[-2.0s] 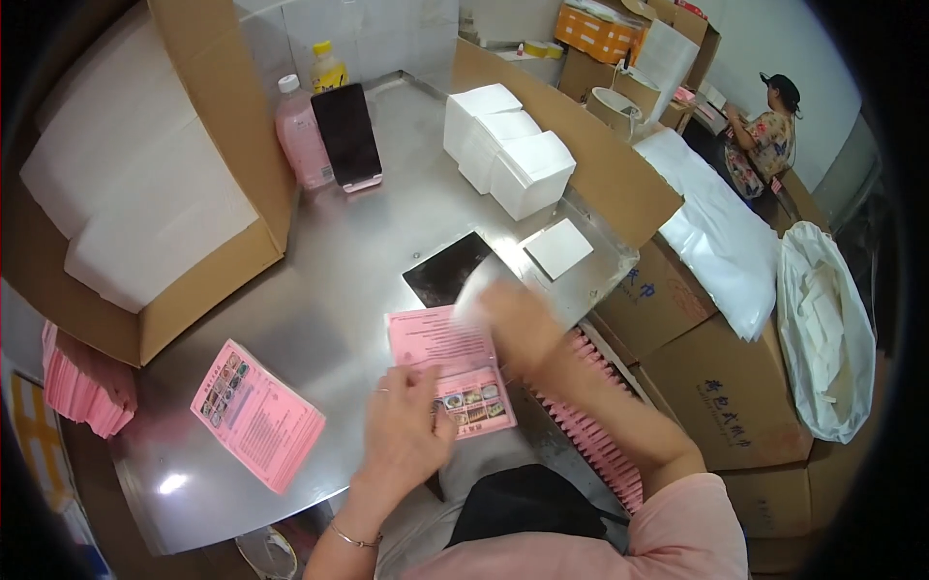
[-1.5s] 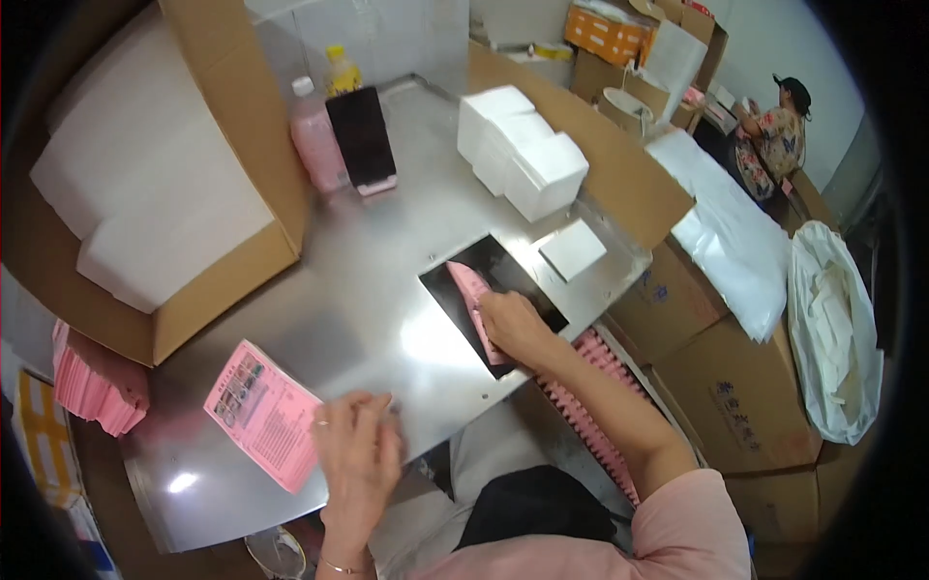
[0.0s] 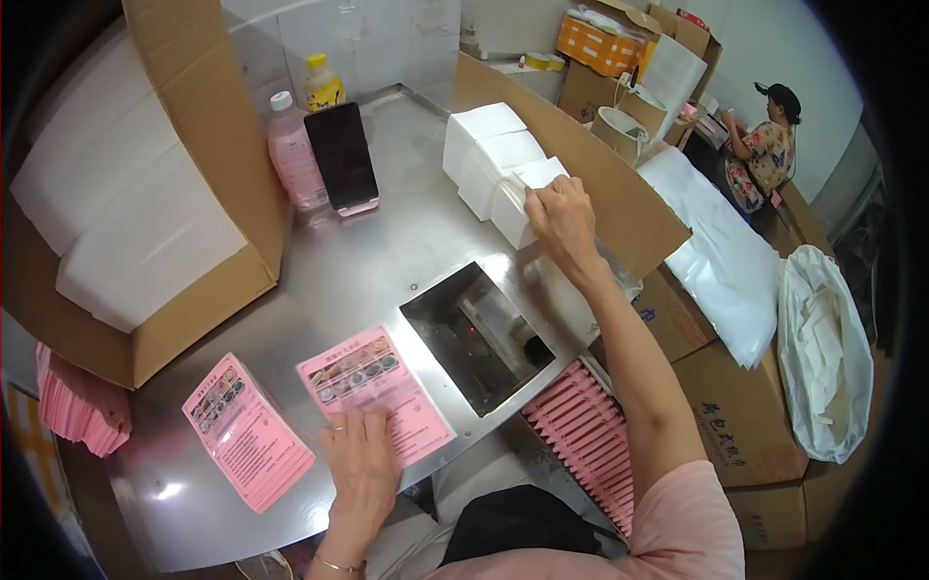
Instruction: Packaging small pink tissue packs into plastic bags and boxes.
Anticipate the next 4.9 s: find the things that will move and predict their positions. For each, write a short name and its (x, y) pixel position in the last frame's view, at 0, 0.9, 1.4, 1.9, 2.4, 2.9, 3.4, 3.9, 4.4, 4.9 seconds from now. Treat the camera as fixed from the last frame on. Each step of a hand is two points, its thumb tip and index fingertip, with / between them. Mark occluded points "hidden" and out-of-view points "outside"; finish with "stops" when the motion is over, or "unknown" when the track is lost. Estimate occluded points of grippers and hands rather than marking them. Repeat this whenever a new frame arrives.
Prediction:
pink printed tissue wrapper: (373, 399) (388, 407) (383, 401) (413, 406) (406, 366) (480, 315) hidden hidden hidden hidden
pink printed tissue wrapper: (247, 431) (247, 431) (247, 431) (247, 431) (247, 431) (243, 426) (398, 400) (388, 383) (381, 385) (382, 399)
stack of white tissues: (528, 202) (533, 200) (552, 243) (551, 260) stops
small bunch of white tissues: hidden (383, 395) (367, 394) (428, 412) hidden hidden hidden hidden hidden hidden
small bunch of white tissues: hidden hidden hidden (556, 228) (397, 336) hidden hidden hidden hidden hidden
small bunch of white tissues: hidden hidden hidden hidden hidden (555, 234) (561, 237) (422, 379) (410, 381) (375, 390)
left hand: (383, 426)/(381, 414) (417, 441)/(388, 406) (415, 432)/(380, 403) (429, 433)/(398, 401) (426, 438)/(402, 373) (248, 465)/(233, 452) (404, 430)/(403, 417) (417, 439)/(381, 380) (395, 429)/(365, 394) (413, 424)/(377, 381)
right hand: (528, 197)/(534, 196) (504, 255)/(509, 238) (536, 251)/(550, 245) (555, 257)/(554, 230) (420, 373)/(415, 358) (537, 264)/(546, 245) (552, 262)/(551, 249) (433, 416)/(413, 386) (444, 400)/(411, 378) (442, 382)/(434, 366)

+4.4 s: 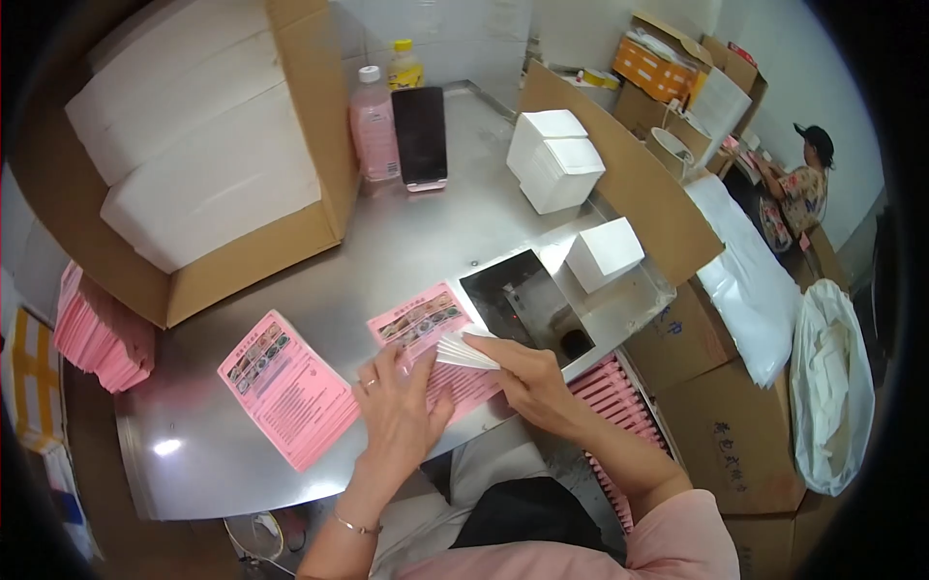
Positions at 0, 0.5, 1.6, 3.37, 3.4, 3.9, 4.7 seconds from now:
pink printed tissue wrapper: (434, 352) (434, 367) (474, 331) hidden hidden hidden hidden
pink printed tissue wrapper: (287, 389) (287, 389) (287, 389) (475, 379) (474, 381) (439, 365) (466, 363)
small bunch of white tissues: (467, 349) (428, 356) hidden hidden hidden hidden hidden
small bunch of white tissues: hidden hidden hidden (525, 296) (491, 338) (433, 358) hidden
left hand: (440, 397)/(419, 358) (457, 396)/(433, 347) (462, 407)/(452, 345) (473, 418)/(467, 389) (469, 422)/(461, 384) (464, 413)/(434, 370) (466, 419)/(459, 351)
right hand: (495, 373)/(469, 345) (497, 354)/(493, 337) (460, 346)/(462, 324) (543, 334)/(535, 305) (511, 365)/(497, 338) (533, 319)/(536, 292) (473, 419)/(459, 395)

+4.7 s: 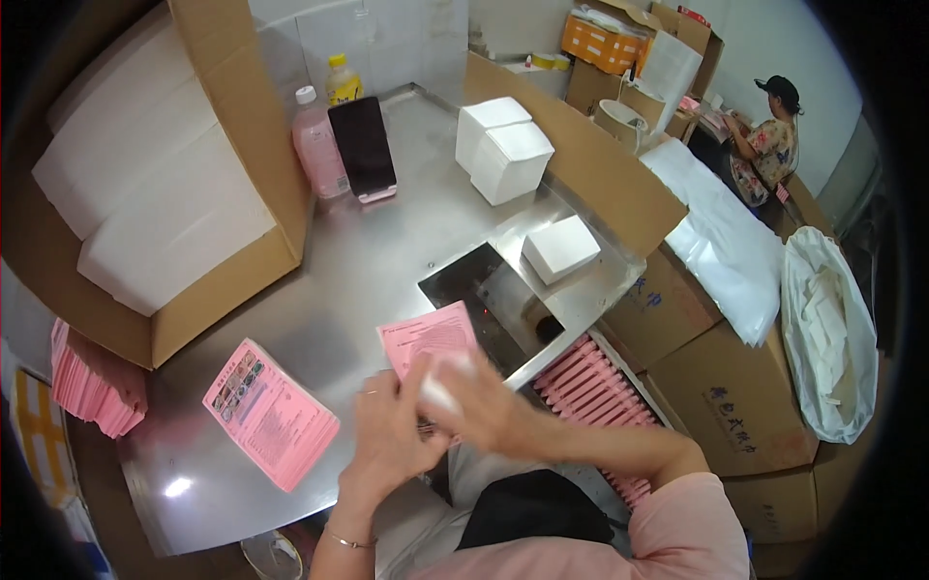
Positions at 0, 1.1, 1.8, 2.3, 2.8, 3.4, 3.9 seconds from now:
pink printed tissue wrapper: (270, 413) (442, 382) (397, 368) (444, 389) (452, 323) (506, 314) hidden
thin stack of pink wrappers: (270, 415) (270, 415) (270, 415) (270, 415) (270, 415) (196, 415) (189, 428)
small bunch of white tissues: hidden (452, 328) (389, 367) (461, 393) hidden hidden hidden
small bunch of white tissues: hidden hidden (558, 242) (503, 273) hidden hidden hidden
left hand: (442, 420)/(422, 355) (452, 423)/(441, 390) (413, 387)/(390, 349) (432, 422)/(418, 384) (399, 414)/(381, 365) (245, 438)/(226, 415) (232, 447)/(214, 431)
right hand: (447, 420)/(429, 398) (486, 359)/(472, 333) (528, 271)/(535, 261) (522, 309)/(513, 279) (451, 322)/(452, 312) (690, 225)/(702, 220) (716, 207)/(709, 213)

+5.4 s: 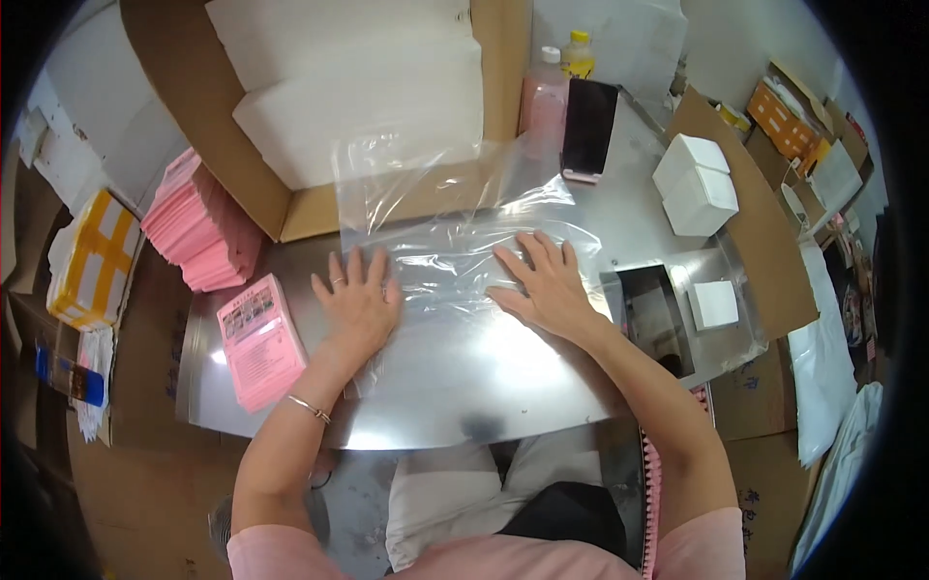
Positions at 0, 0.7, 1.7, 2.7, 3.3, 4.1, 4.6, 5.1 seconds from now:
clear plastic bag: (462, 254) (450, 274) (454, 254) (578, 348) stops
left hand: (397, 292)/(381, 253) (450, 361)/(451, 333) (325, 320)/(334, 298) (591, 441)/(608, 431) outside outside/(670, 572) (648, 576)/(669, 525) (641, 554)/(670, 539)
right hand: (496, 302)/(502, 253) (505, 334)/(501, 306) (580, 291)/(572, 278) outside outside stops

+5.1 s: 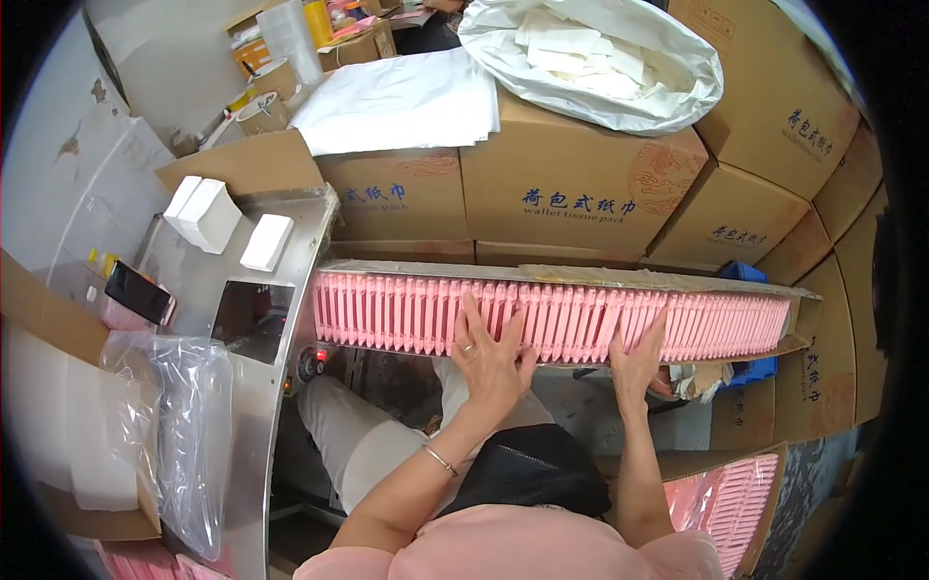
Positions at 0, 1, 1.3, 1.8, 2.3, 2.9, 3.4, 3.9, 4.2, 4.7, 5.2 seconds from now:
row of pink tissue packs: (534, 319) (534, 323) (534, 328) (539, 328) (558, 324) (235, 468) (177, 464) (161, 471) (154, 473) (191, 385) (191, 385)
left hand: (529, 352)/(519, 318) (450, 333)/(400, 310) (479, 333)/(414, 304) (465, 337)/(412, 299) (455, 354)/(426, 310) (277, 539)/(224, 539) (201, 528)/(191, 524) (192, 534)/(188, 536) (212, 545)/(203, 536) (219, 559)/(208, 561) (245, 459)/(211, 445)
right hand: (621, 336)/(665, 310) (619, 344)/(665, 310) (605, 332)/(655, 304) (590, 337)/(654, 300) (589, 348)/(648, 319) (328, 434)/(314, 333) (202, 397)/(227, 361) (201, 377)/(215, 350) (219, 388)/(214, 365) (232, 393)/(233, 388) (352, 329)/(341, 285)

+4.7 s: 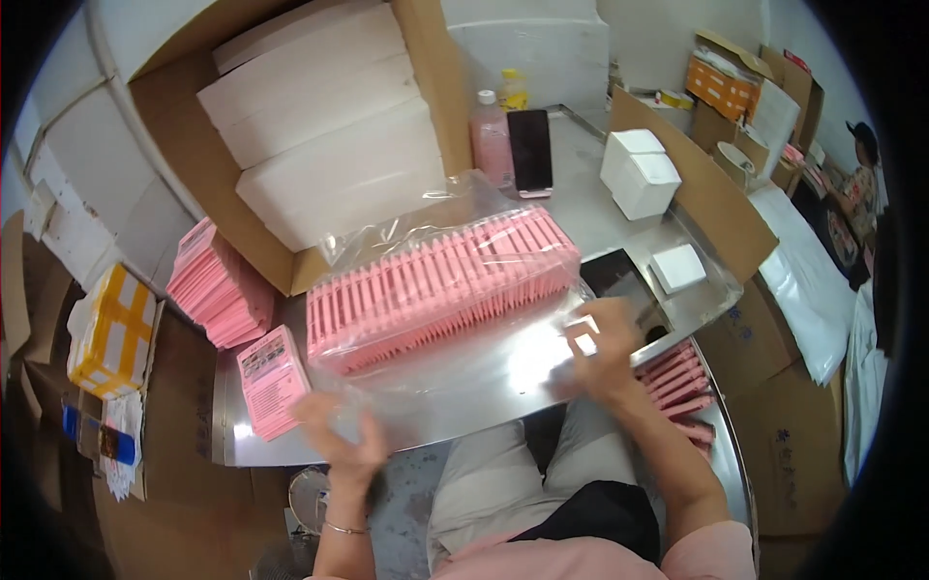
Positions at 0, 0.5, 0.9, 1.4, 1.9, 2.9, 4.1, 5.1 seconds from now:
row of pink tissue packs: hidden hidden outside (708, 573) (719, 525) (714, 523) (708, 506) (706, 522)
left hand: (355, 399)/(345, 391) (536, 398)/(532, 359) (653, 538)/(691, 533) (668, 563)/(709, 513) (673, 497)/(707, 481) (697, 551)/(715, 492) (677, 465)/(686, 416) (673, 503)/(678, 436)
right hand: (561, 329)/(567, 327) (698, 414)/(721, 381) unknown

